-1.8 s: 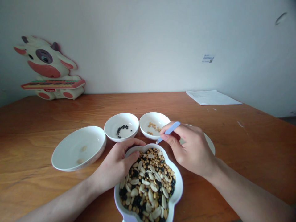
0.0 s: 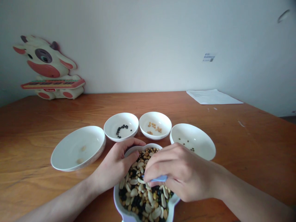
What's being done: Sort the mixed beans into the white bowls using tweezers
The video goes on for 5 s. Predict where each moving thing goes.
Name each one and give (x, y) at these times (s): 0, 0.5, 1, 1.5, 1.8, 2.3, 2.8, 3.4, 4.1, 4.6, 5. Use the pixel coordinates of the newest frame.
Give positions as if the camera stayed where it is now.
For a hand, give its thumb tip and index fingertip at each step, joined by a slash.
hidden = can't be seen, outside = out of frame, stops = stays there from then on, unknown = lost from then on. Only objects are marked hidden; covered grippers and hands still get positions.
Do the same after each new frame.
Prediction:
lavender-blue tweezers: (157, 179) (159, 164) (163, 162) (162, 155) (155, 157) (161, 153) (158, 159) (169, 143) (168, 144) (158, 153) (158, 153)
left hand: (142, 152)/(148, 147) (142, 152)/(148, 147) (143, 151)/(147, 147) (142, 152)/(147, 148) (143, 151)/(148, 148) (143, 151)/(148, 147) (142, 151)/(149, 146) (162, 216)/(170, 202) (165, 217)/(159, 202) (139, 150)/(147, 148) (143, 152)/(149, 146)
right hand: (152, 175)/(148, 180) (157, 169)/(157, 176) (159, 172)/(159, 181) (159, 163)/(162, 171) (153, 161)/(153, 166) (157, 162)/(159, 169) (157, 162)/(158, 170) (166, 150)/(162, 154) (165, 150)/(161, 154) (157, 158)/(159, 166) (157, 159)/(159, 166)

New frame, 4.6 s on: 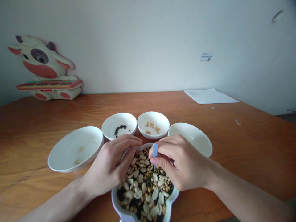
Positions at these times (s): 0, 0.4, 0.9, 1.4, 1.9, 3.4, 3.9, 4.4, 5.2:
lavender-blue tweezers: (155, 153) (155, 153) (154, 154) (185, 119) (181, 116) (155, 148) (154, 150) (153, 151) (152, 150)
left hand: (136, 150)/(145, 148) (140, 152)/(147, 145) (141, 153)/(147, 145) stops
right hand: (154, 157)/(156, 165) (155, 158)/(156, 165) (152, 158)/(158, 166) (178, 123)/(176, 129) (179, 121)/(178, 125) (153, 152)/(157, 162) (152, 154)/(158, 162) stops

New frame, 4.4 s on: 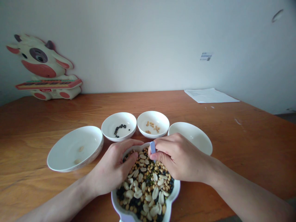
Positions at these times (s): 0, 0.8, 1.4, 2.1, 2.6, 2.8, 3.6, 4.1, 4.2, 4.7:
lavender-blue tweezers: (153, 150) (152, 149) (152, 149) (153, 151) (154, 148) (153, 150) (167, 131) (180, 114) (180, 114) (177, 119)
right hand: (151, 153)/(157, 160) (151, 153)/(158, 161) (150, 153)/(158, 160) (151, 154)/(154, 161) (152, 152)/(161, 161) (151, 154)/(157, 160) (162, 134)/(160, 139) (178, 118)/(177, 123) (177, 119)/(178, 123) (171, 123)/(169, 126)

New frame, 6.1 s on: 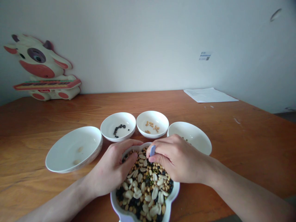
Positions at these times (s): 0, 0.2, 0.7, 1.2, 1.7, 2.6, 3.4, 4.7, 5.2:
lavender-blue tweezers: (152, 152) (152, 151) (151, 152) (153, 148) (175, 120) (176, 117) (154, 156) (152, 160) (152, 161)
right hand: (150, 156)/(151, 161) (149, 156)/(152, 162) (149, 157)/(150, 162) (150, 153)/(152, 161) (169, 125)/(167, 129) (175, 122)/(172, 124) (151, 159)/(148, 164) (150, 161)/(149, 167) (150, 163)/(149, 169)

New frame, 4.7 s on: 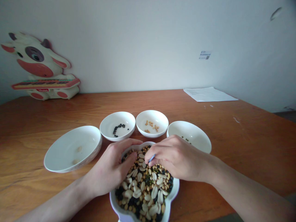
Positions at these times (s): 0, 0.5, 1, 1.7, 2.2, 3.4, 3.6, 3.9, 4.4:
lavender-blue tweezers: (151, 159) (151, 160) (155, 152) (177, 116) (177, 115) (154, 154) (154, 155) (153, 156) (159, 142)
right hand: (150, 160)/(149, 166) (150, 162)/(149, 168) (151, 155)/(151, 163) (173, 121)/(172, 125) (175, 120)/(174, 124) (153, 158)/(151, 163) (153, 159)/(151, 164) (153, 158)/(151, 164) (156, 146)/(156, 154)

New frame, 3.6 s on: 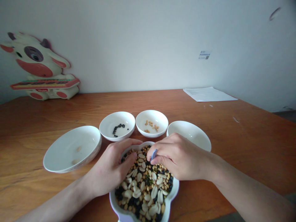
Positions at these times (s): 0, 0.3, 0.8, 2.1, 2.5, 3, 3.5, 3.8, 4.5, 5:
lavender-blue tweezers: (154, 155) (153, 155) (158, 142) (172, 118) (169, 125) (154, 152) (152, 153) (152, 152) (155, 147) (179, 113)
right hand: (153, 158)/(151, 164) (152, 158)/(150, 164) (156, 146)/(155, 154) (172, 125)/(170, 126) (164, 132)/(163, 136) (153, 157)/(153, 162) (151, 157)/(154, 163) (151, 157)/(153, 162) (153, 150)/(154, 158) (174, 121)/(173, 124)

